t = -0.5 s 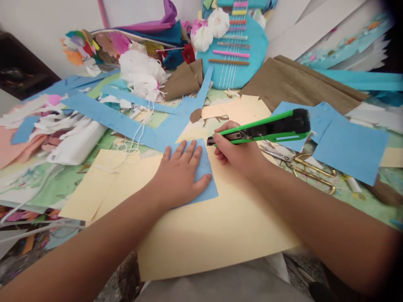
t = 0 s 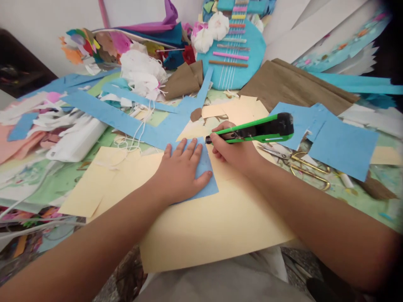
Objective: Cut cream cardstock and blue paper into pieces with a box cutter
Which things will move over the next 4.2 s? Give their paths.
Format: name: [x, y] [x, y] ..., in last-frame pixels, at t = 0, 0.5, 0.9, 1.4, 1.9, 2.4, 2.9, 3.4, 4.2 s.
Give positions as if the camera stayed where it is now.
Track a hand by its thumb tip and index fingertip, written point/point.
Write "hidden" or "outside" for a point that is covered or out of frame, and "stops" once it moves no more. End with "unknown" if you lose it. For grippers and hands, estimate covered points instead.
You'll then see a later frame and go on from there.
green and black box cutter: [255, 132] [259, 129] [266, 138] [272, 151] [284, 174] [283, 199] [268, 161] [224, 158] [240, 129]
small blue paper rectangle: [197, 172] [198, 172] [198, 172] [198, 172] [197, 173] [186, 176] [176, 180] stops
large cream cardstock sheet: [219, 210] [219, 210] [219, 210] [219, 210] [219, 210] [219, 210] [212, 210] stops
right hand: [211, 135]/[214, 134] [213, 140]/[218, 144] [217, 150]/[224, 155] [217, 162]/[225, 167] [219, 175]/[227, 181] [218, 184]/[226, 187] [230, 135]/[229, 130] [215, 151]/[210, 136] [213, 125]/[213, 116]

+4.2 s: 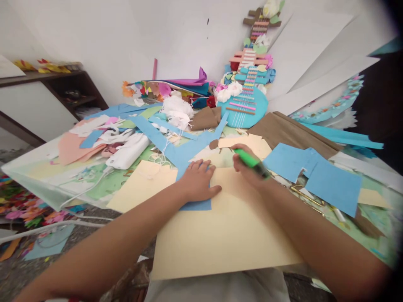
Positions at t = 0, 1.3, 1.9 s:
green and black box cutter: [250, 162] [265, 165] [264, 167]
left hand: [219, 187]/[214, 168] [212, 169]/[213, 171] [212, 168]/[213, 171]
right hand: [231, 156]/[230, 149] [236, 175]/[237, 170] [235, 177]/[236, 171]

